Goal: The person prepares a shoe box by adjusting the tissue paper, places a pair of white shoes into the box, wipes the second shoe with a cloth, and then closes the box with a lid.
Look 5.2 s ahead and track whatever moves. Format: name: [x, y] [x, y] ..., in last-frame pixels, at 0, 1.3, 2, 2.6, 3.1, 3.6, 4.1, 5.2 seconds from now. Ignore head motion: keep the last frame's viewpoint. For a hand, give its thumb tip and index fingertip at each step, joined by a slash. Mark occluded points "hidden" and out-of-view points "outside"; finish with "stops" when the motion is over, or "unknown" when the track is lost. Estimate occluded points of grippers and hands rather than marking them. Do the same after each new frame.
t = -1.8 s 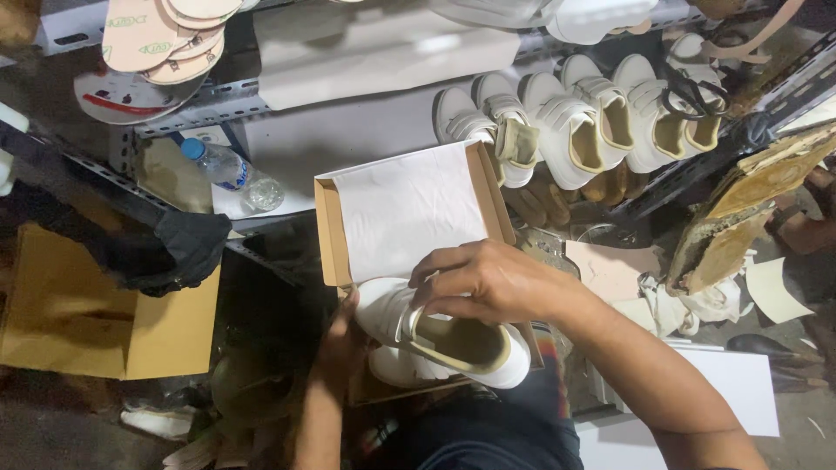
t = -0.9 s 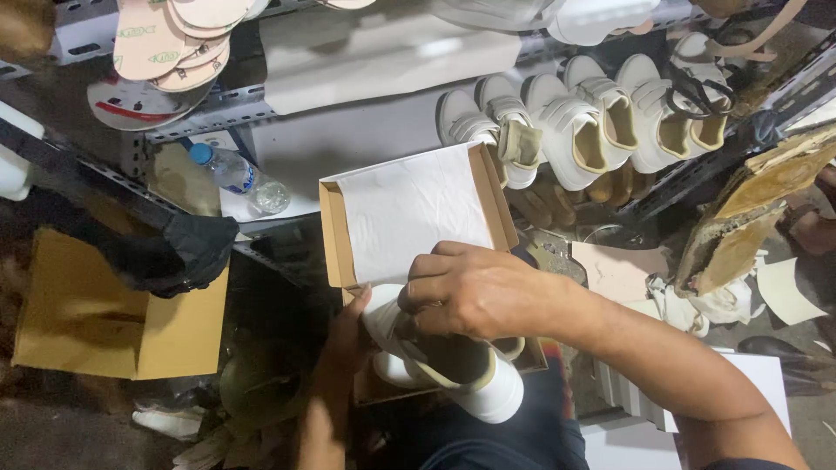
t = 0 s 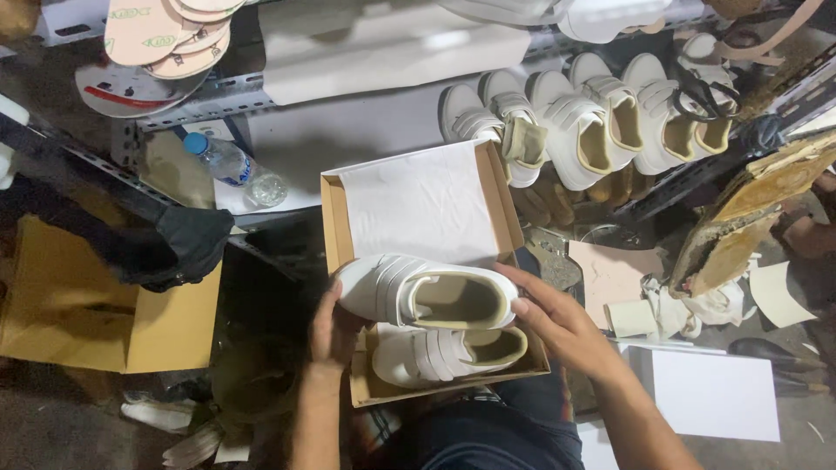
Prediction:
white velcro-strap sneaker: [426, 292] [425, 299] [426, 300] [441, 270] [438, 272] [436, 271] [432, 277] [393, 263]
left hand: [340, 278]/[352, 264] [338, 283]/[358, 266] [339, 285]/[357, 267] [355, 302]/[367, 271] [351, 299]/[367, 288] [346, 295]/[363, 290] [332, 315]/[366, 306] [336, 325]/[351, 291]
right hand: [516, 302]/[495, 265] [512, 314]/[495, 277] [510, 318]/[493, 280] [526, 263]/[506, 244] [522, 263]/[506, 271] [520, 260]/[506, 272] [515, 237]/[495, 255] [524, 138]/[534, 138]

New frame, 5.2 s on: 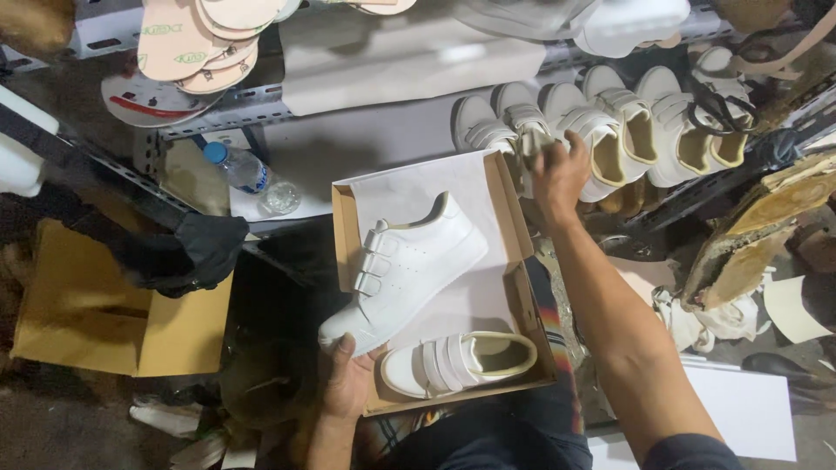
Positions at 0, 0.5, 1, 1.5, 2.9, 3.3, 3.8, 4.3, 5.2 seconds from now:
white velcro-strap sneaker: [406, 274] [412, 275] [415, 274] [416, 276] [420, 280] [417, 282] [422, 279] stops
small beige wiping cloth: [537, 149] [474, 229] [462, 255] [472, 264] [492, 230] [486, 232] [459, 280] [477, 257] [475, 268]
left hand: [349, 335]/[363, 300] [369, 327]/[371, 296] [375, 328]/[373, 300] [383, 332]/[380, 298] [388, 339]/[377, 304] [387, 340]/[370, 303] [394, 333]/[379, 292] [402, 334]/[384, 296] [407, 336]/[391, 296]
right hand: [537, 151]/[547, 151] [497, 251]/[492, 236] [451, 305]/[438, 291] [469, 269]/[484, 270] [494, 247]/[488, 226] [490, 245]/[478, 230] [455, 297]/[447, 285] [478, 266]/[471, 249] [482, 274]/[469, 265]

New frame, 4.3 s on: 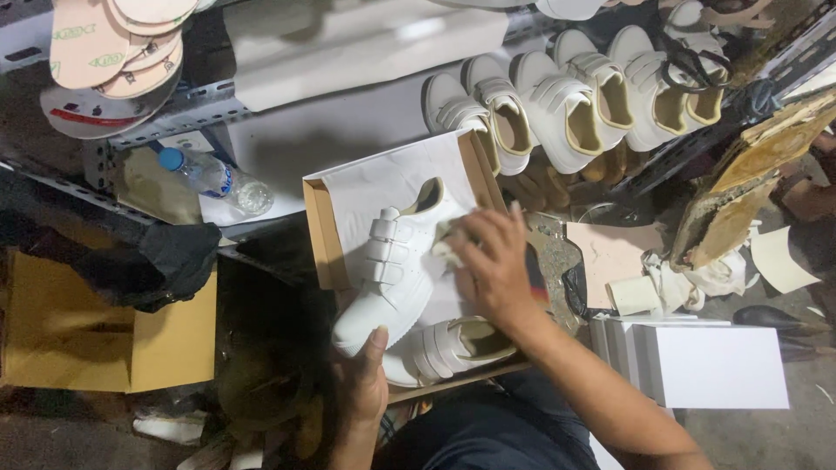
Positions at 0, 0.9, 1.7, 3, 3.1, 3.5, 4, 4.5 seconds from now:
white velcro-strap sneaker: [398, 270] [400, 269] [403, 266] [405, 273] [403, 272] [424, 303] [438, 308] [425, 300]
small beige wiping cloth: [447, 244] [443, 255] [432, 276] [434, 267] [469, 227] [482, 194] [472, 193] [449, 239]
left hand: [380, 328]/[361, 291] [384, 331]/[367, 291] [394, 327]/[373, 296] [385, 341]/[367, 292] [386, 344]/[360, 298] [318, 386]/[339, 300] [373, 327]/[412, 310] [388, 341]/[392, 306]
right hand: [454, 251]/[445, 235] [458, 259]/[442, 252] [438, 288]/[427, 270] [444, 275]/[428, 259] [490, 234]/[472, 217] [483, 202]/[477, 191] [477, 201]/[465, 192] [454, 265]/[436, 248]

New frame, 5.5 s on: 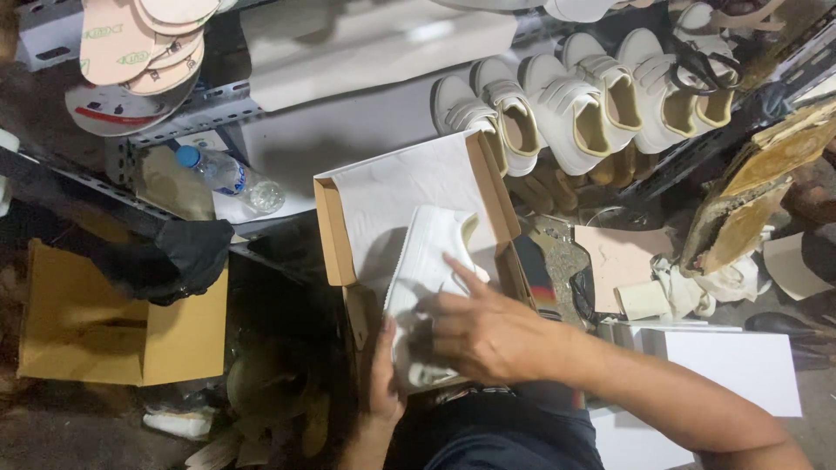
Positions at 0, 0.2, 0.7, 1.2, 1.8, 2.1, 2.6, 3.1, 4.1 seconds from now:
white velcro-strap sneaker: [426, 285] [417, 288] [397, 267] [407, 270] [394, 268] [404, 260] [406, 262] [408, 263] [399, 265]
small beige wiping cloth: [423, 342] [454, 271] [446, 342] [438, 325] [467, 320] [451, 314] [426, 357] [429, 324] [442, 336]
left hand: [386, 323]/[421, 309] [372, 313]/[388, 291] [347, 306]/[369, 280] [355, 306]/[386, 274] [343, 309]/[365, 279] [359, 310]/[373, 286] [361, 308]/[399, 281] [362, 313]/[396, 281] [355, 313]/[373, 285]
right hand: [441, 360]/[424, 358] [463, 285]/[452, 263] [461, 338]/[459, 341] [442, 338]/[431, 320] [479, 327]/[467, 321] [449, 330]/[445, 309] [437, 367]/[421, 357] [444, 339]/[425, 318] [464, 342]/[434, 330]

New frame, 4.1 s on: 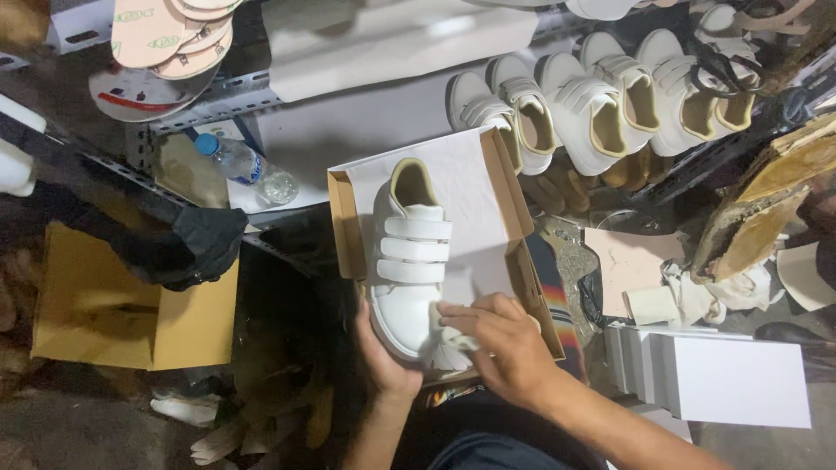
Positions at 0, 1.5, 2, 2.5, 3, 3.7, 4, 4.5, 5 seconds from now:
small beige wiping cloth: [451, 330] [563, 211] [434, 277] [424, 261] [563, 130] [537, 129] stops
left hand: [363, 305]/[381, 278] [348, 306]/[370, 274] [349, 306]/[382, 272] [362, 309]/[391, 275] [343, 310]/[368, 280] [366, 309]/[378, 274] [366, 309]/[384, 278] [375, 308]/[394, 276] [381, 310]/[381, 277]
right hand: [472, 337]/[443, 324] [570, 236]/[580, 201] [445, 295]/[438, 276] [445, 280]/[426, 256] [570, 142]/[573, 133] [548, 130]/[546, 126] [505, 228]/[498, 225] [459, 297]/[458, 302] [506, 306]/[499, 314]

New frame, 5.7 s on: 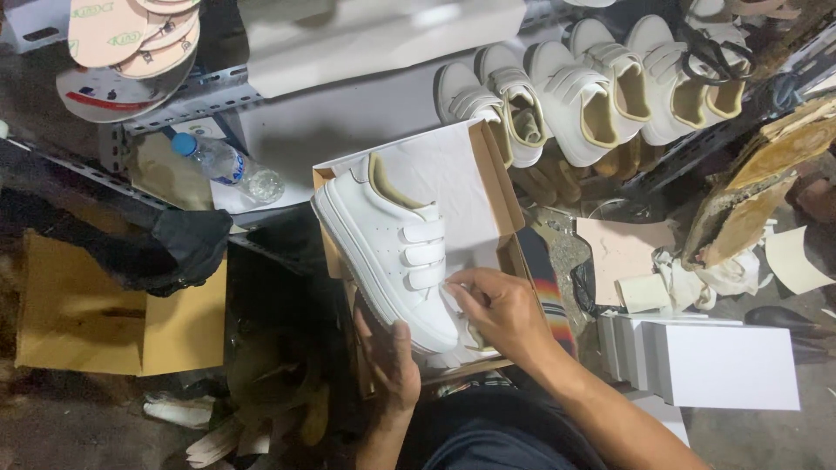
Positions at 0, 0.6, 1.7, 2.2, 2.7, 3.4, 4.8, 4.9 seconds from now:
white velcro-strap sneaker: [392, 252] [386, 258] [419, 270] [433, 281] [437, 252] [439, 267] [443, 283] [443, 282]
left hand: [399, 326]/[359, 291] [385, 322]/[352, 297] [446, 333]/[397, 290] [367, 291]/[392, 286] [367, 264]/[369, 238] [366, 287]/[362, 249] [383, 314]/[376, 279] [385, 311]/[381, 277]
right hand: [449, 291]/[448, 286] [616, 264]/[616, 297] [464, 307]/[459, 303] [513, 246]/[502, 175] [515, 254]/[504, 201] [506, 264]/[496, 220] [530, 304]/[504, 243] [530, 301]/[507, 244]

